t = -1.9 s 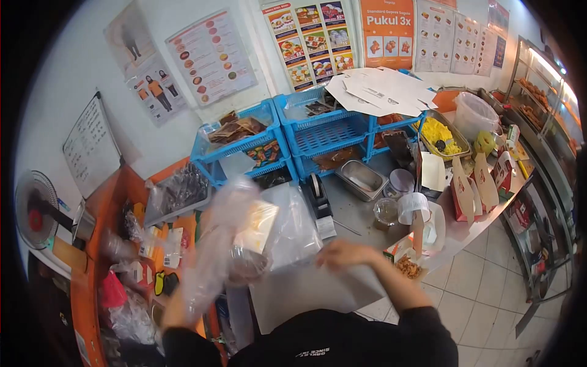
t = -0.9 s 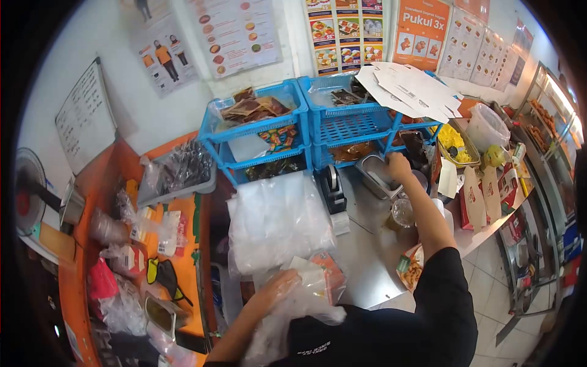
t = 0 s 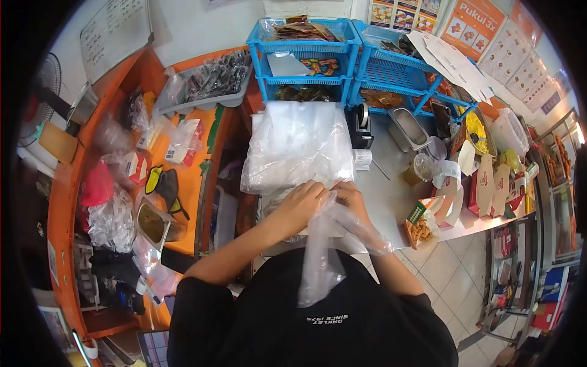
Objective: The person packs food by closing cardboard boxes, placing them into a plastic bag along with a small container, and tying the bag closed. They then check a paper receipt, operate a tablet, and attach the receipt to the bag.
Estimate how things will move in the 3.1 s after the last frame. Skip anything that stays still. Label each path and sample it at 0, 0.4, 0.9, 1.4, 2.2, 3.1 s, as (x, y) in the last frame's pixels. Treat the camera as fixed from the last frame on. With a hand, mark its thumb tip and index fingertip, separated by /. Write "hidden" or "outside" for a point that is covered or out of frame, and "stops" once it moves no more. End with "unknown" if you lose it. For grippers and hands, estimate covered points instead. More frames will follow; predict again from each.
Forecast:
clear plastic bag with food boxes: (319, 220) (312, 207) (316, 208) (316, 208) (323, 208) (329, 206)
white paper receipt: (363, 160) (363, 160) (363, 160) (363, 160) (363, 160) (293, 193)
left hand: (315, 205)/(323, 194) (316, 198)/(317, 192) (315, 199)/(318, 196) (314, 200)/(317, 196) (316, 201)/(317, 198) (290, 161)/(286, 145)
right hand: (331, 200)/(331, 195) (322, 218)/(325, 208) (325, 209)/(325, 208) (325, 210)/(324, 212) (341, 216)/(341, 213) (358, 152)/(361, 151)

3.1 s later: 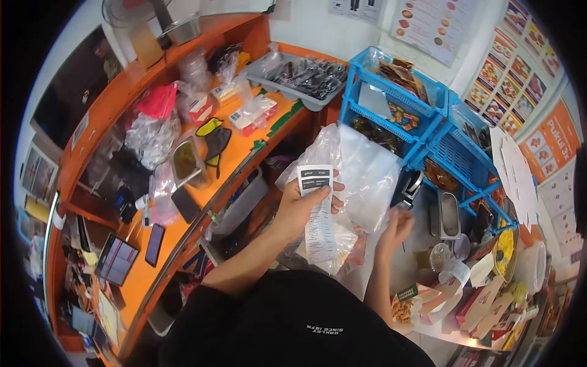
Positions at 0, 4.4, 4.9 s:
white paper receipt: (317, 213) (162, 254) (275, 245)
left hand: (329, 185)/(333, 170) (148, 238)/(151, 234) (258, 238)/(263, 236)
right hand: (391, 211)/(394, 212) (432, 198)/(445, 193) (253, 235)/(251, 229)

